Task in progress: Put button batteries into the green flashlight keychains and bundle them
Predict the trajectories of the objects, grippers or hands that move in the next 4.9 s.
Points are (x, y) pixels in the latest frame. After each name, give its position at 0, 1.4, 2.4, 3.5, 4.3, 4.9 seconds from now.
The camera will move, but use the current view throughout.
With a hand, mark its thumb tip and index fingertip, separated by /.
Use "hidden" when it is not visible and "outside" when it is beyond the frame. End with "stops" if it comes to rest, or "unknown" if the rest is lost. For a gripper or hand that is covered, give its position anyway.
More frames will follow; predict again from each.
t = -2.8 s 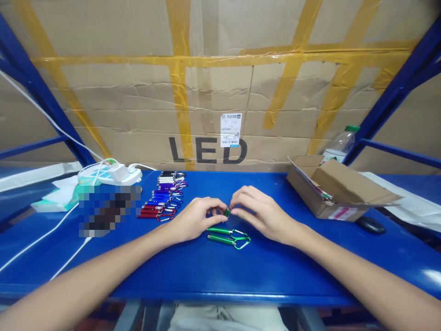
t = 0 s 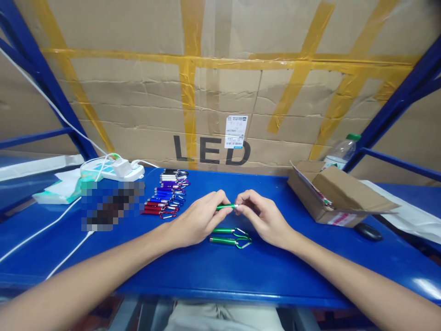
green flashlight keychain: (225, 207) (225, 210) (224, 207) (231, 213) (224, 208) (216, 207)
left hand: (231, 208)/(228, 211) (229, 212)/(225, 215) (230, 210)/(229, 210) (231, 216)/(226, 220) (231, 211)/(227, 212) (229, 208)/(227, 209)
right hand: (238, 205)/(238, 208) (235, 208)/(238, 212) (237, 205)/(237, 212) (236, 214)/(240, 218) (246, 192)/(245, 199) (246, 205)/(246, 211)

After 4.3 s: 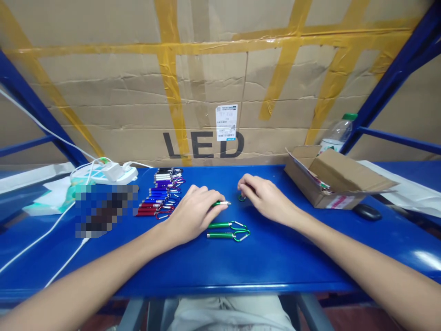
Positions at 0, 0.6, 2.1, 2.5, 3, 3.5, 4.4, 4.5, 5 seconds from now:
green flashlight keychain: (218, 203) (211, 203) (215, 205) (215, 203) (219, 201) (222, 217) (218, 209) stops
bunch of green flashlight keychains: (225, 231) (225, 231) (225, 231) (225, 231) (225, 231) (225, 231) (222, 214) stops
green end cap with carabiner: (241, 197) (237, 201) (228, 201) (228, 201) (230, 200) (234, 216) (233, 211) stops
left hand: (226, 206)/(223, 207) (224, 202)/(222, 204) (227, 211)/(225, 207) (227, 208)/(225, 206) (220, 199)/(220, 199) (226, 213)/(222, 211) (220, 217)/(221, 210) (220, 218)/(221, 210) (228, 226)/(230, 203)
right hand: (241, 185)/(241, 193) (243, 197)/(243, 204) (231, 206)/(226, 208) (232, 207)/(226, 210) (233, 202)/(227, 205) (234, 209)/(233, 211) (234, 227)/(236, 213) (233, 222)/(235, 213) (237, 216)/(237, 211)

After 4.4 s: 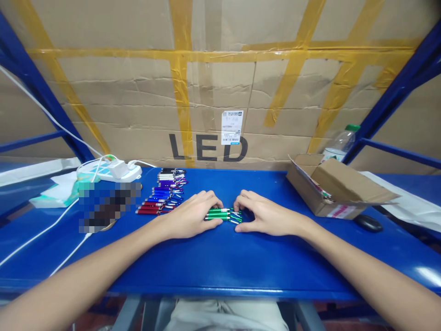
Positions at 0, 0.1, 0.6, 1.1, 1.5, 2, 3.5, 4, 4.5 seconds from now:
left hand: (222, 219)/(223, 212) (221, 220)/(223, 212) (229, 228)/(232, 205) (232, 223)/(236, 215) (231, 221)/(234, 216) (233, 222)/(236, 217) (232, 219)/(233, 220) (230, 218)/(231, 217) (228, 222)/(229, 216)
right hand: (234, 230)/(238, 216) (234, 225)/(237, 216) (238, 219)/(238, 214) (242, 217)/(242, 216) (244, 219)/(242, 217) (243, 221)/(243, 217) (240, 221)/(240, 219) stops

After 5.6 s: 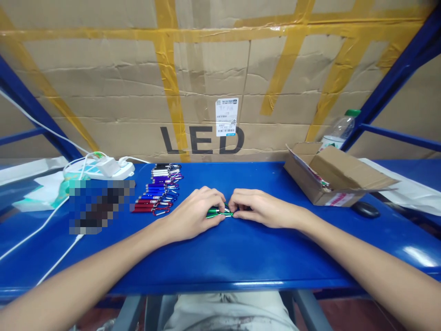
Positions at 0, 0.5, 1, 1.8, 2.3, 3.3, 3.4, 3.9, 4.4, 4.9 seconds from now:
left hand: (223, 216)/(223, 214) (224, 215)/(225, 207) (223, 212)/(226, 210) (226, 213)/(227, 215) (225, 212)/(228, 214) (212, 215)/(216, 206) (215, 215)/(218, 206) (219, 215)/(219, 201) (215, 210)/(215, 200) (213, 213)/(212, 199)
right hand: (233, 214)/(234, 216) (234, 215)/(234, 215) (234, 215)/(234, 216) (242, 212)/(239, 213) (240, 207)/(240, 211) (246, 194)/(250, 197) (244, 194)/(249, 196) (226, 219)/(226, 200) (226, 210)/(223, 201) (226, 209)/(226, 205)

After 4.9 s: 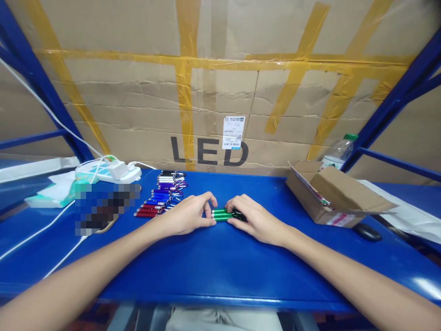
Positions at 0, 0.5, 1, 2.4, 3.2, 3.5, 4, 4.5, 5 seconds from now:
bunch of green flashlight keychains: (225, 215) (225, 213) (241, 197) (258, 177) stops
bunch of red flashlight keychains: (150, 211) (150, 211) (150, 211) (150, 211) (155, 211) (154, 211) (152, 216) (182, 235) (224, 209)
left hand: (215, 223)/(216, 209) (217, 219)/(217, 206) (219, 212)/(220, 202) (219, 212)/(221, 208) (153, 214)/(153, 204) (154, 213)/(155, 206) (147, 220)/(147, 212) (178, 239)/(179, 232) (220, 213)/(223, 201)
right hand: (229, 220)/(229, 216) (229, 218)/(228, 216) (244, 201)/(245, 202) (255, 186)/(254, 183) (254, 188)/(256, 188) (255, 187)/(255, 183) (255, 187)/(254, 181) (254, 188)/(254, 182) (242, 197)/(238, 200)

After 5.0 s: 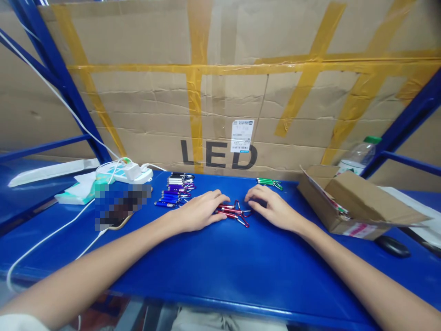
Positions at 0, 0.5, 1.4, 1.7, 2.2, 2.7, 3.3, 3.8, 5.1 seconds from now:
right hand: (249, 201)/(245, 204) (238, 212)/(237, 215) (241, 217)/(237, 209) (241, 215)/(241, 213) (244, 213)/(244, 212) (247, 210)/(247, 212) (246, 213)/(246, 214) (243, 216)/(241, 218) (239, 221)/(238, 221)

